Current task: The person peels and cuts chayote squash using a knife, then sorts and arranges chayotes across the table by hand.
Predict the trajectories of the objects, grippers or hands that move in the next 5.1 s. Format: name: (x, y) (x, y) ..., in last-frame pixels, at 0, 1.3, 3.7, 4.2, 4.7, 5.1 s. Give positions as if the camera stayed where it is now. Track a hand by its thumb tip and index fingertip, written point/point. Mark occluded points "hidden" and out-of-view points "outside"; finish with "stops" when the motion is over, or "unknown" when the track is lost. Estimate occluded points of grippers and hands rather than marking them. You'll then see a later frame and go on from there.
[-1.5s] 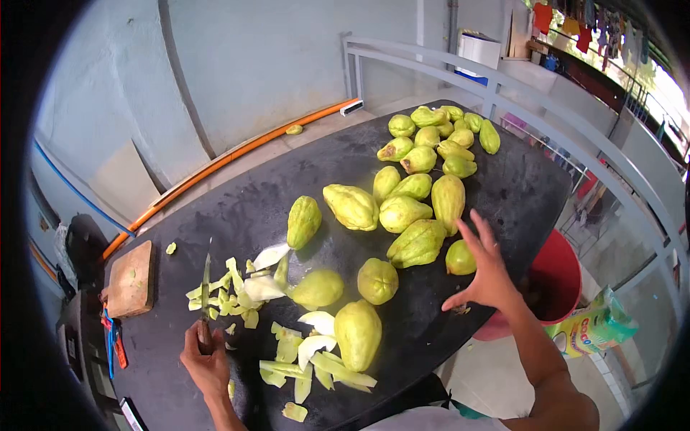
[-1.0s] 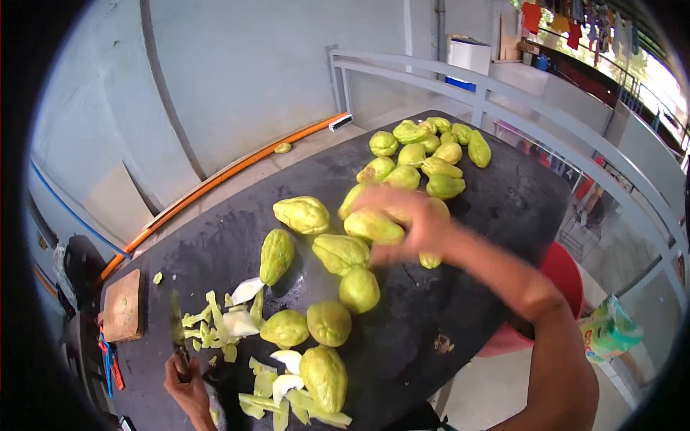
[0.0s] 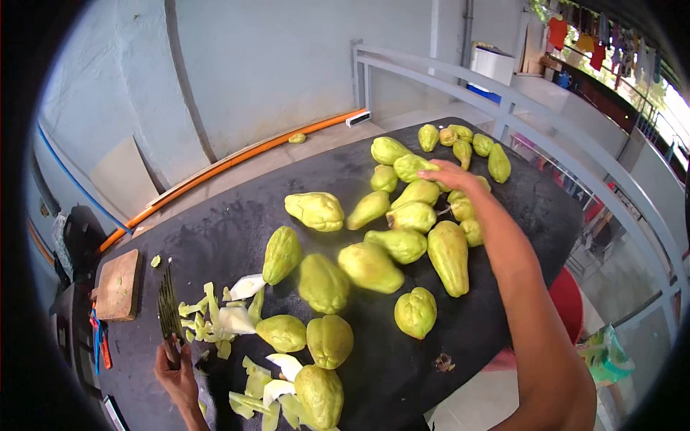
striped cleaver with wooden handle: (169, 312) (129, 313) hidden hidden (154, 348) (150, 328)
wrinkled green chayote: (323, 283) (289, 297) stops
yellow-green chayote: (371, 267) (335, 307) stops
slender chayote: (368, 209) (321, 256) hidden hidden (337, 239) (337, 239)
elongated green chayote: (397, 245) (398, 327) stops
round green chayote: (415, 312) hidden hidden hidden (526, 367) (372, 266)
brown-tipped chayote: (412, 218) (387, 290) stops
pear-shaped chayote: (417, 195) (356, 276) hidden hidden (384, 259) hidden
blemished chayote: (384, 179) (368, 189) hidden hidden (361, 180) (361, 180)
small ridged chayote: (414, 168) (378, 195) stops
plump pale chayote: hidden (389, 241) hidden hidden (394, 221) (394, 221)
small tapered chayote: (474, 185) (424, 205) stops
sprouting chayote: (461, 198) (460, 231) stops
small yellow-green chayote: (464, 210) (475, 258) stops
green pear-shaped chayote: (472, 232) (500, 289) stops
small green chayote: (483, 144) (473, 133) hidden hidden (450, 201) (450, 201)
left hand: (182, 347)/(176, 341) (147, 347)/(138, 338) unknown
right hand: (419, 175)/(432, 162) (452, 146)/(465, 136) unknown

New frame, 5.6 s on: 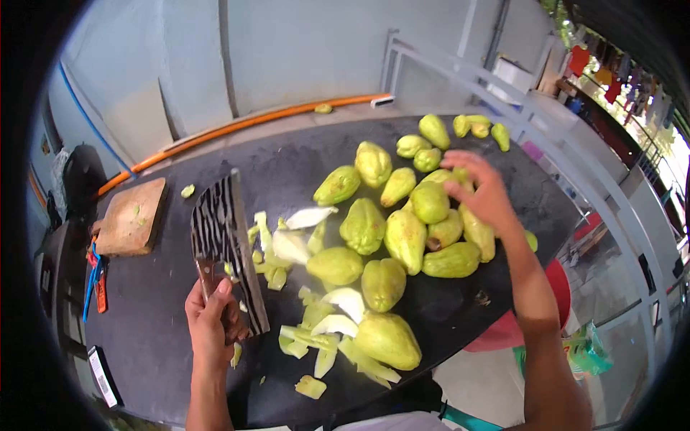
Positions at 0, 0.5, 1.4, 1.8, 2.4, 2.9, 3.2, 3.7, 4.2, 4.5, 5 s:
striped cleaver with wooden handle: (226, 250) (214, 236) (200, 259) (214, 224) (334, 284) (350, 294) (332, 288) (264, 254) (270, 243) (339, 279) (343, 287)
large pale green chayote: (388, 340) (388, 340) (350, 281) (371, 225) (315, 246) (330, 250) (329, 254) (359, 259) (326, 237) (325, 231) (325, 237)
smooth green chayote: (335, 265) (335, 265) (313, 243) (307, 245) stops
olive green chayote: (384, 283) (384, 283) (351, 225) stops
wrinkled green chayote: (363, 225) (363, 225) (367, 196) stops
left hand: (225, 281)/(227, 286) (236, 297)/(222, 267) (214, 293)/(195, 269) (226, 279)/(218, 268) (316, 334)/(280, 278) (333, 345)/(296, 282) (314, 338)/(282, 279) (256, 296)/(231, 267) (258, 289)/(244, 269) (328, 328)/(289, 261) (330, 335)/(292, 264)
right hand: (449, 189)/(447, 166) (416, 343)/(409, 298) (358, 299)/(332, 265) (374, 244)/(367, 217) (325, 265)/(329, 244) (329, 278)/(328, 244) (331, 279)/(332, 249) (341, 275)/(347, 234) (333, 240)/(309, 227) (344, 254)/(323, 248) (353, 265)/(332, 257)

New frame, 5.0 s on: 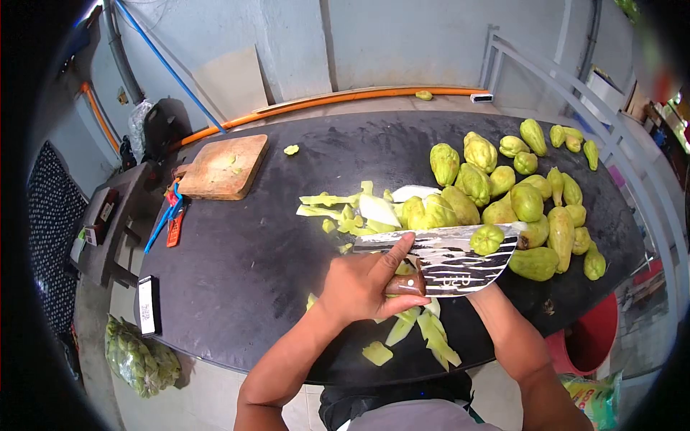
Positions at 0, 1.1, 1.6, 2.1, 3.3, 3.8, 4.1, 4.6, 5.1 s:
striped cleaver with wooden handle: (451, 260) (449, 260) (459, 275) (384, 220) (383, 238) (421, 256) (446, 267) (453, 279) (446, 274)
large pale green chayote: (431, 214) (436, 225) (434, 232) (449, 245) (444, 247) (454, 226) (441, 219) (440, 229) (447, 224)
left hand: (422, 304)/(411, 230) (414, 306)/(402, 247) (423, 322)/(415, 250) (365, 257)/(349, 223) (370, 270)/(356, 229) (355, 235)/(350, 223) (425, 306)/(410, 247) (433, 311)/(428, 255) (425, 313)/(416, 248)
right hand: (454, 245)/(435, 234) (432, 250)/(436, 222) (436, 243)/(428, 227) (436, 267)/(439, 230) (430, 271)/(434, 234) (480, 196)/(451, 198) (462, 203)/(433, 208) (461, 222)/(435, 215) (469, 208)/(435, 205)

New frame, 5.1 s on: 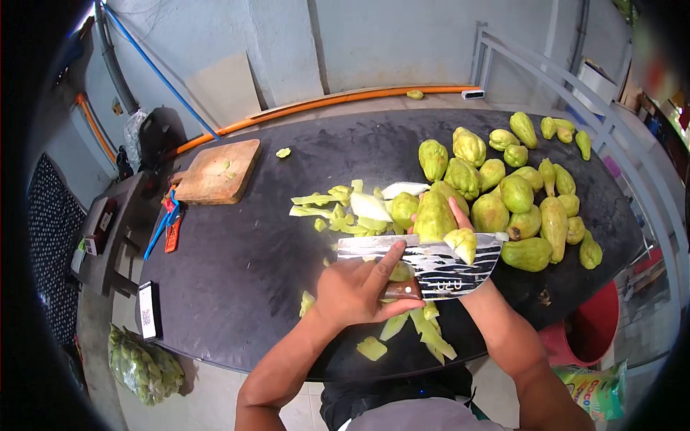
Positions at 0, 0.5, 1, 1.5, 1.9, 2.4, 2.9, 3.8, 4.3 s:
striped cleaver with wooden handle: (433, 266) (414, 256) (406, 250) (389, 226) (445, 275) (429, 267) (428, 263) (409, 228) (446, 278)
large pale green chayote: (434, 218) (439, 211) (425, 212) (440, 234) (436, 227) (439, 218) (434, 215) (453, 236) (441, 227)
left hand: (415, 306)/(402, 240) (400, 298)/(382, 236) (390, 291)/(370, 232) (380, 264)/(354, 226) (430, 310)/(421, 252) (415, 307)/(402, 243) (406, 305)/(391, 242) (397, 275)/(369, 235) (433, 311)/(422, 254)
right hand: (456, 200)/(422, 199) (457, 196)/(422, 193) (444, 204)/(408, 204) (462, 202)/(430, 203) (461, 211)/(429, 214) (459, 204)/(426, 208) (462, 204)/(431, 194) (469, 210)/(440, 201) (468, 217)/(429, 214)

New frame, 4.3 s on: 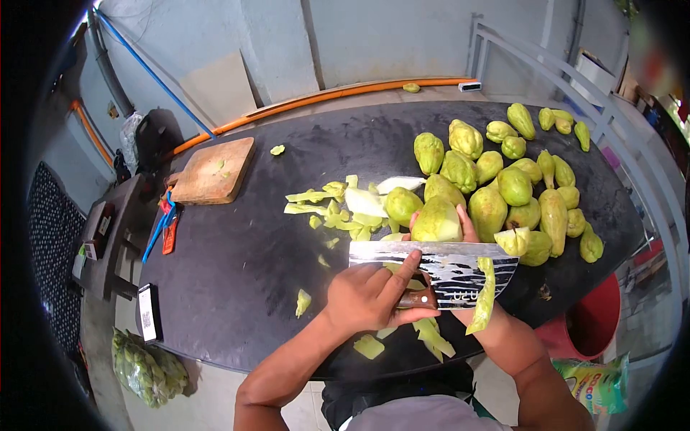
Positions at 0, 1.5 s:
striped cleaver with wooden handle: (442, 275) (402, 243)
large pale green chayote: (437, 222) (428, 203)
left hand: (429, 309)/(416, 251) (389, 286)/(367, 226)

